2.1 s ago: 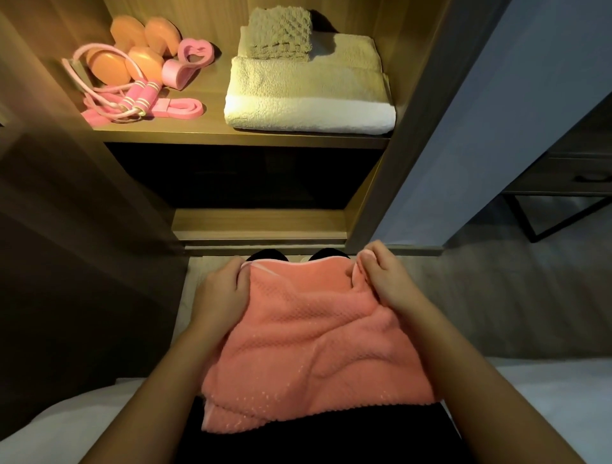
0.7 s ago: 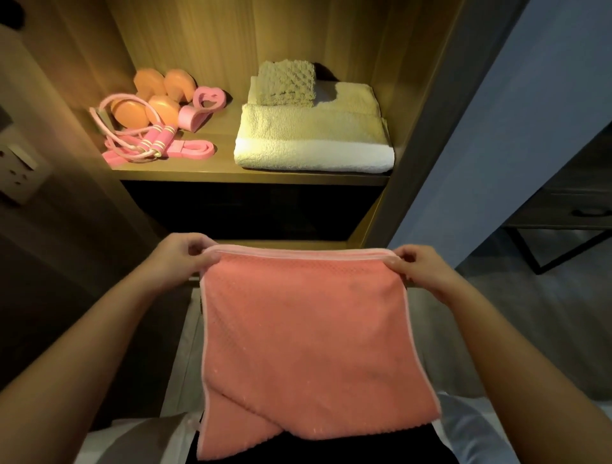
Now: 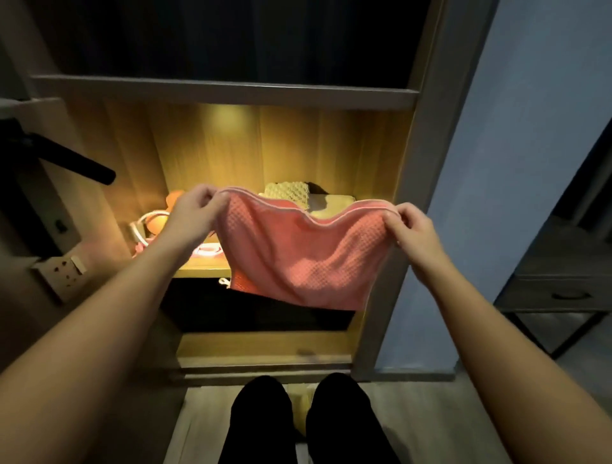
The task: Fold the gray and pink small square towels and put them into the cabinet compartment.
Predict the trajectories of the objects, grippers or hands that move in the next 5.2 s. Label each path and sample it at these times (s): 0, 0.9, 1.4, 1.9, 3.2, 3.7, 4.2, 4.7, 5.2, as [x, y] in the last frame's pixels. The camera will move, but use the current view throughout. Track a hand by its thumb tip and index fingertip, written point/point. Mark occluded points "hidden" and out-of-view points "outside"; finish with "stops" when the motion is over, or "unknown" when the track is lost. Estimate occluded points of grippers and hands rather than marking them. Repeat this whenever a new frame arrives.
pink square towel: [304, 256] [288, 258] [295, 266] [296, 284] [301, 298] [306, 266] [305, 285] [296, 262] [303, 389]
left hand: [227, 193]/[230, 202] [196, 184]/[205, 195] [206, 190]/[212, 200] [201, 200]/[207, 212] [209, 198]/[209, 213] [216, 204]/[218, 218] [211, 200]/[214, 216] [211, 198]/[213, 210] [201, 362]/[210, 371]
right hand: [381, 212]/[382, 219] [386, 198]/[380, 207] [384, 197]/[380, 205] [390, 199]/[385, 207] [392, 203]/[387, 209] [394, 206]/[392, 230] [383, 211]/[383, 221] [379, 210]/[378, 213] [400, 372]/[394, 381]

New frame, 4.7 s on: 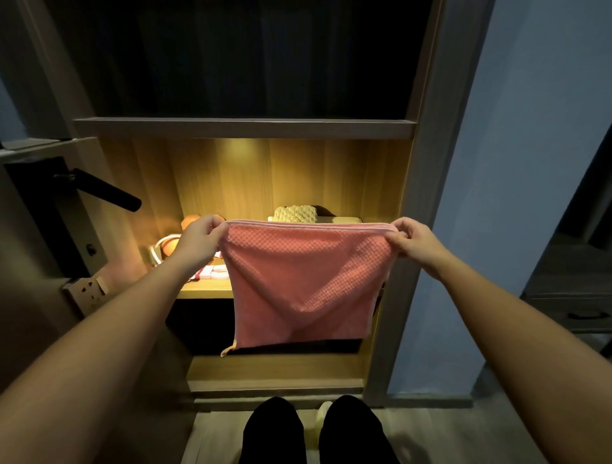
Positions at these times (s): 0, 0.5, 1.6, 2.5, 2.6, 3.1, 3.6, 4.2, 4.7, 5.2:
pink square towel: [305, 281] [315, 408] [318, 453] [315, 448] [314, 448] [316, 446] [316, 435] outside [317, 463] outside
left hand: [226, 223]/[228, 234] [216, 379]/[224, 389] [236, 403]/[238, 409] [236, 407]/[239, 415] [239, 404]/[237, 414] [237, 398]/[234, 413] [228, 412]/[224, 432] [221, 461]/outside [227, 428]/[228, 451] [247, 397]/[249, 411]
right hand: [384, 231]/[383, 234] [410, 392]/[405, 400] [389, 400]/[387, 404] [385, 397]/[384, 404] [384, 394]/[384, 402] [390, 394]/[391, 414] [400, 405]/[403, 416] [409, 446]/outside [396, 415]/[393, 444] [384, 400]/[378, 417]

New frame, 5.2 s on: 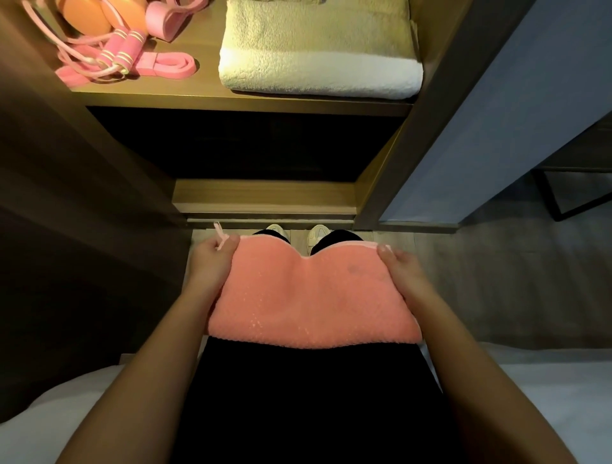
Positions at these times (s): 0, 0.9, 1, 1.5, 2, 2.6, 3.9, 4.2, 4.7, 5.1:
pink square towel: [311, 295] [310, 283] [310, 282] [311, 286] [307, 299] [307, 300] [303, 241] [299, 244] [294, 229] [278, 228]
left hand: [228, 232]/[232, 245] [224, 238]/[228, 257] [226, 250]/[233, 270] [216, 273]/[221, 289] [209, 290]/[213, 307] [218, 264]/[222, 270] [293, 211]/[294, 211] [296, 213]/[298, 208] [300, 223]/[286, 197] [241, 202]/[253, 197]
right hand: [387, 241]/[375, 254] [393, 243]/[383, 259] [393, 256]/[382, 272] [402, 269]/[399, 284] [402, 287]/[400, 301] [397, 279]/[390, 287] [303, 225]/[310, 215] [304, 229]/[305, 218] [328, 217]/[294, 212] [326, 234]/[322, 212]

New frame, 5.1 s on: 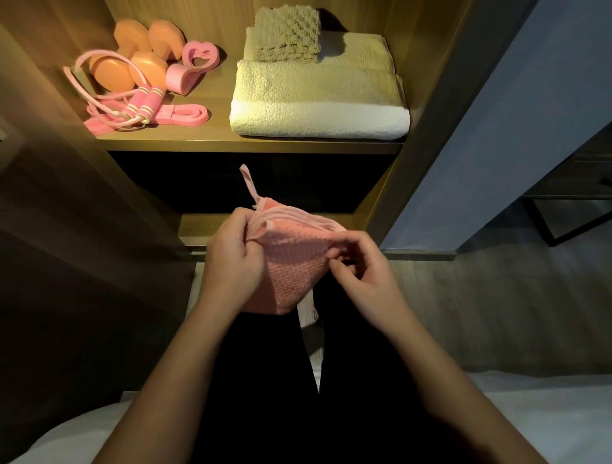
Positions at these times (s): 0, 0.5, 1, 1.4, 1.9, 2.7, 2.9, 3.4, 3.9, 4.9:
pink square towel: [286, 257] [265, 263] [262, 266] [263, 281] [250, 280] [255, 290] [266, 284] [285, 269] [283, 270] [262, 260]
left hand: [252, 234]/[263, 229] [218, 231]/[232, 231] [215, 224]/[225, 230] [223, 209]/[227, 230] [212, 208]/[216, 231] [236, 216]/[234, 239] [236, 209]/[247, 231] [248, 239]/[271, 256] [251, 254]/[253, 257] [235, 247]/[226, 237]
right hand: [330, 261]/[326, 241] [310, 281]/[309, 256] [298, 299]/[295, 277] [309, 306]/[304, 294] [287, 319]/[301, 312] [305, 301]/[312, 305] [314, 267]/[314, 237] [309, 251]/[304, 250] [316, 283]/[321, 256] [346, 261]/[334, 266]

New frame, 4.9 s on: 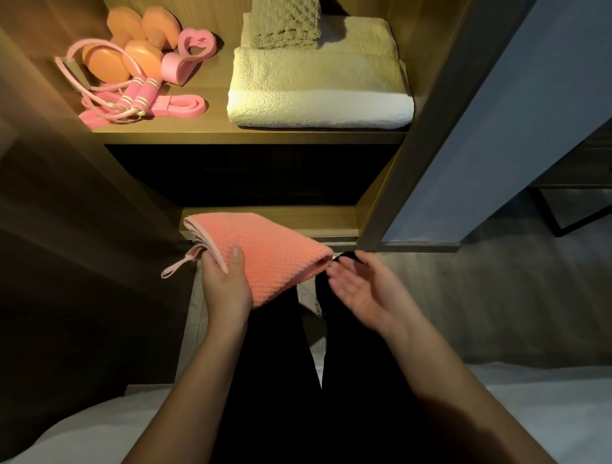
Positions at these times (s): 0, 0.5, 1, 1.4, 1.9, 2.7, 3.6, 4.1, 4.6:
pink square towel: [262, 255] [291, 254] [292, 242] [298, 247] [304, 249] [306, 240] [297, 274] [292, 270] [271, 266]
left hand: [234, 242]/[225, 232] [279, 253]/[267, 234] [258, 252]/[257, 243] [268, 260]/[267, 251] [270, 255]/[272, 249] [268, 249]/[268, 242] [249, 238]/[256, 243] [272, 240]/[261, 238] [234, 231]/[242, 223]
right hand: [348, 254]/[336, 260] [345, 229]/[306, 231] [361, 211]/[316, 211] [356, 210]/[324, 213] [361, 207]/[332, 214] [400, 207]/[337, 203] [339, 232]/[332, 245] [328, 248]/[339, 200] [329, 267]/[327, 261]

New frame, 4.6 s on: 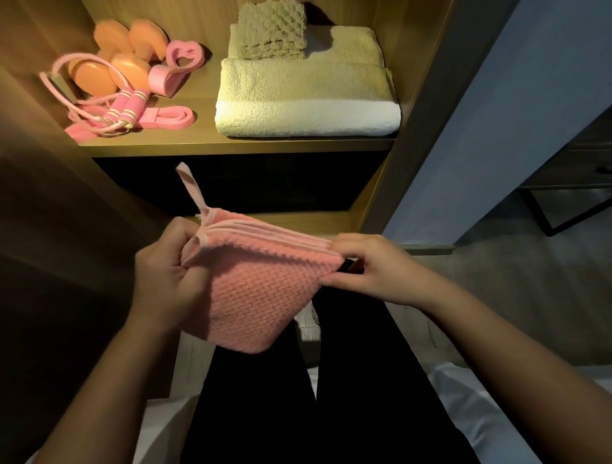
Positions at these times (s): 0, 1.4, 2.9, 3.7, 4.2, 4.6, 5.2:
pink square towel: [258, 279] [304, 252] [337, 273] [345, 166] [362, 66] stops
left hand: [219, 246]/[227, 238] [261, 225]/[261, 222] [323, 225]/[323, 203] [294, 122]/[301, 129] [322, 32]/[313, 16] [334, 52]/[327, 69] [327, 57]/[308, 47]
right hand: [317, 279]/[316, 271] [339, 209]/[331, 205] [325, 204]/[319, 211] [379, 154]/[367, 164] [382, 94]/[382, 90] [382, 79]/[374, 84] [389, 100]/[389, 104]

